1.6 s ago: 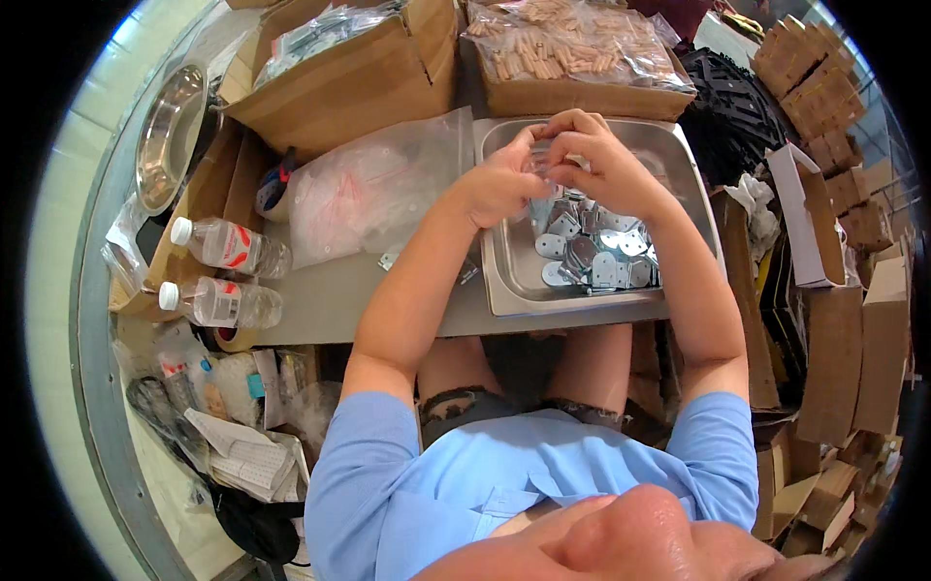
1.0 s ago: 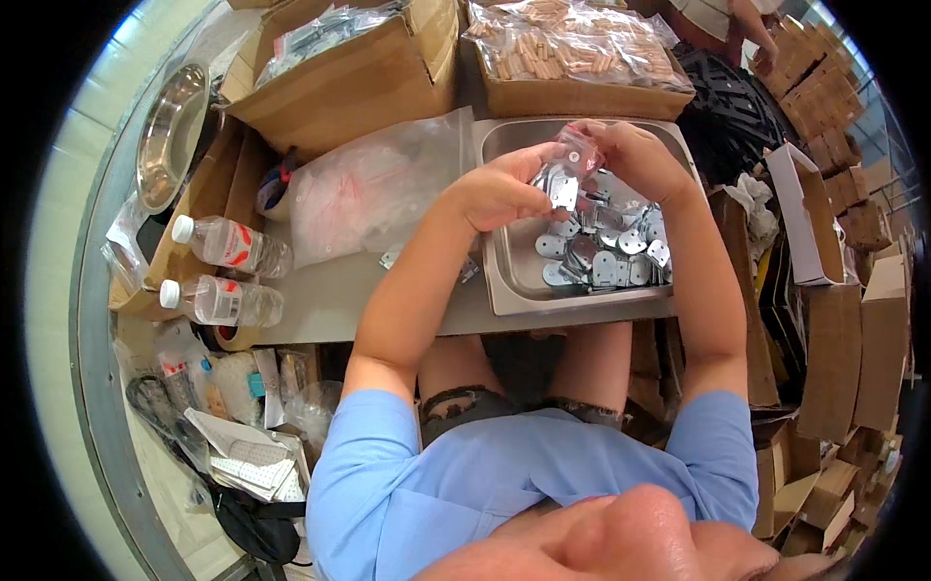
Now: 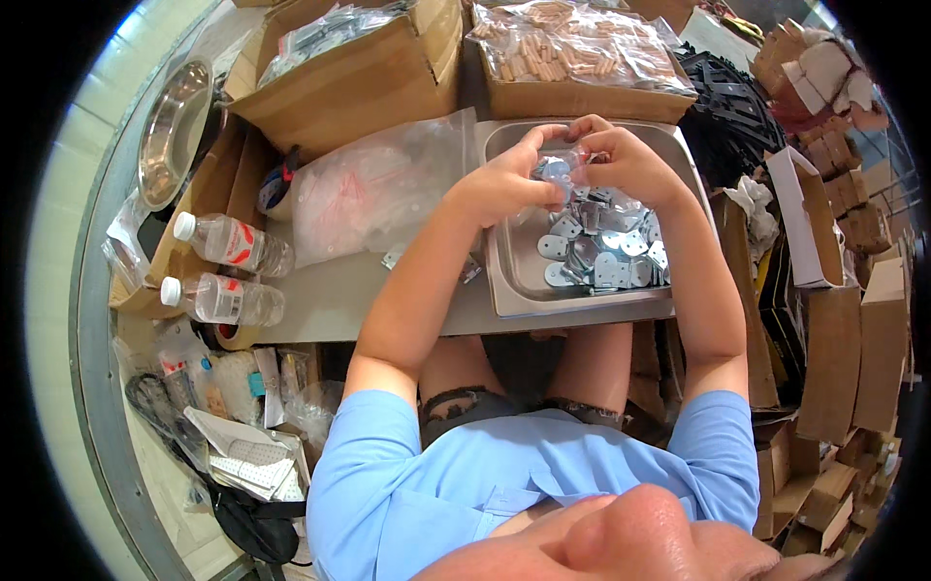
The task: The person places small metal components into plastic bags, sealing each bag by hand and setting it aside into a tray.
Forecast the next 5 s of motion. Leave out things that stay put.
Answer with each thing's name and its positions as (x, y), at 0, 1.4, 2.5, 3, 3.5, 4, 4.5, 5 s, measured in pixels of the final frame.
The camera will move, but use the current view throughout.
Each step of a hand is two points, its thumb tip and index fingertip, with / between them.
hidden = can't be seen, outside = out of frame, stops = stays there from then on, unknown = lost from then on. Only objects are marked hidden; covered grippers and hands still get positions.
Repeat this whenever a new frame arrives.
small clear zip bag with red stripe: (556, 173) (571, 165) (435, 105) (539, 159) (546, 180) (556, 200) (550, 208) (576, 171)
silver metal hinges: hidden hidden hidden (582, 205) (589, 173) (566, 152) (553, 215) (578, 184)
left hand: (561, 193)/(567, 139) (554, 152)/(581, 152) (438, 92)/(447, 75) (545, 137)/(562, 133) (558, 164)/(577, 156) (577, 201)/(585, 179) (569, 166)/(590, 172) (562, 149)/(564, 152)
right hand: (578, 182)/(582, 175) (584, 156)/(589, 156) (467, 236)/(465, 225) (576, 221)/(562, 192) (602, 179)/(591, 166) (579, 149)/(563, 129) (571, 176)/(564, 168) (582, 159)/(585, 158)

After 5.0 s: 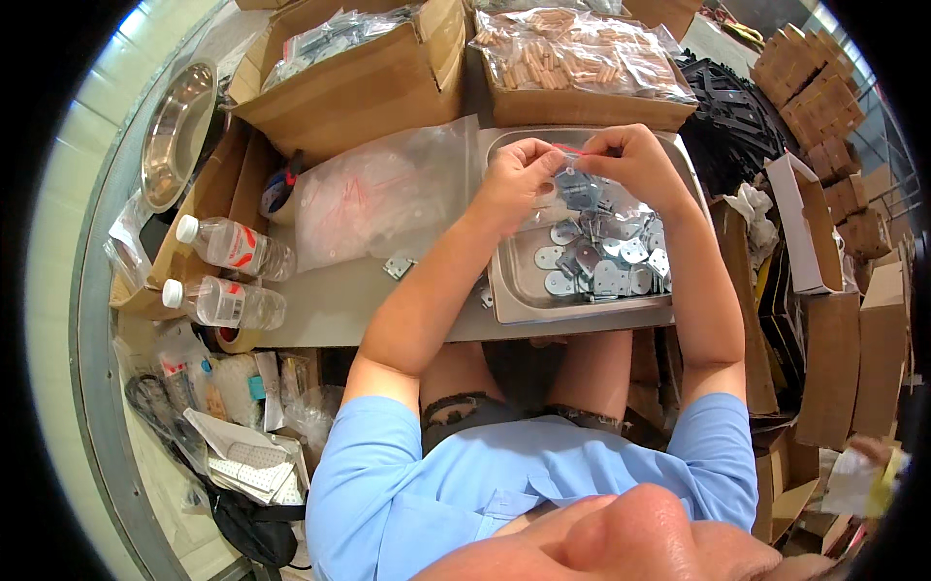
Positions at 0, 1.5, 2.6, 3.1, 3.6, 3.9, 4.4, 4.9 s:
small clear zip bag with red stripe: (577, 179) (551, 167) hidden hidden hidden hidden hidden hidden
small clear zip bag with red stripe: hidden hidden (538, 183) (561, 156) (552, 153) (545, 165) (534, 161) (543, 166)
silver metal hinges: (579, 192) (548, 177) hidden hidden hidden hidden hidden hidden
left hand: (563, 157)/(565, 160) (534, 131)/(528, 135) (524, 130)/(518, 131) (548, 150)/(554, 161) (555, 155)/(548, 163) (549, 171)/(539, 168) (551, 172)/(541, 141) (571, 183)/(555, 151)
right hand: (583, 167)/(586, 166) (585, 159)/(589, 146) (541, 178)/(546, 181) (568, 147)/(575, 142) (569, 161)/(566, 147) (559, 171)/(546, 159) (572, 191)/(563, 178) (595, 274)/(574, 254)

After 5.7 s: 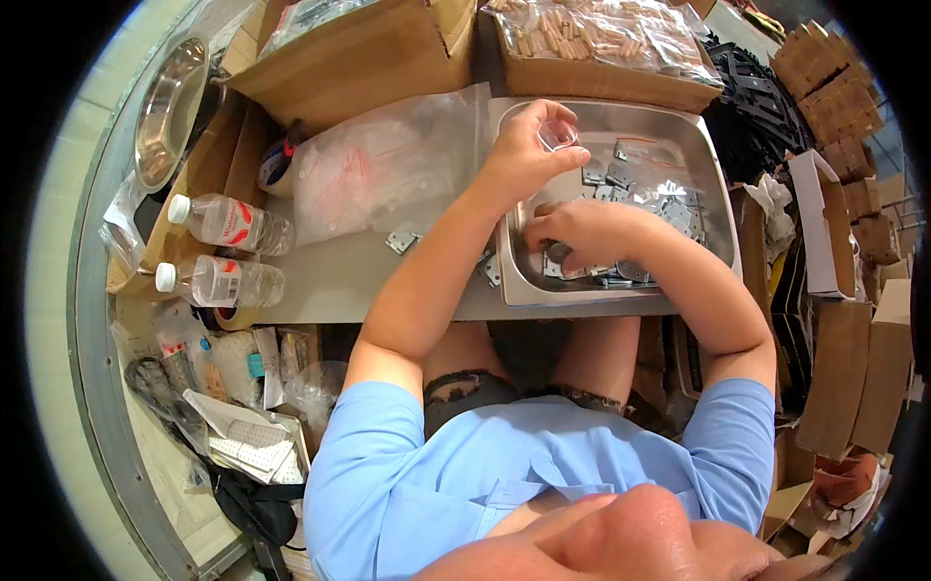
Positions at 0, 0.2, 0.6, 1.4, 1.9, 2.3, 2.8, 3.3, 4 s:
small clear zip bag with red stripe: (554, 138) (554, 138) (557, 145) (548, 151) (528, 144) (532, 149) (537, 152) (558, 186) (562, 180)
silver metal hinges: (557, 253) (562, 252) (599, 175) (541, 183) (524, 171) (526, 177) (531, 179) (553, 208) (557, 204)
silver metal hinges: hidden hidden (556, 238) (556, 238) (561, 238) (571, 261) (602, 170) (588, 133) (590, 140)
left hand: (587, 159)/(574, 122) (588, 158)/(573, 122) (581, 170)/(576, 132) (568, 163)/(583, 128) (547, 135)/(555, 99) (555, 142)/(562, 108) (562, 147)/(567, 114) (584, 159)/(593, 135) (585, 152)/(595, 135)
right hand: (574, 276)/(542, 255) (578, 273)/(555, 252) (613, 199)/(599, 172) (593, 154)/(589, 144) (584, 256)/(564, 236) (590, 270)/(570, 253) (608, 188)/(589, 169) (591, 133)/(585, 120) (596, 150)/(581, 133)

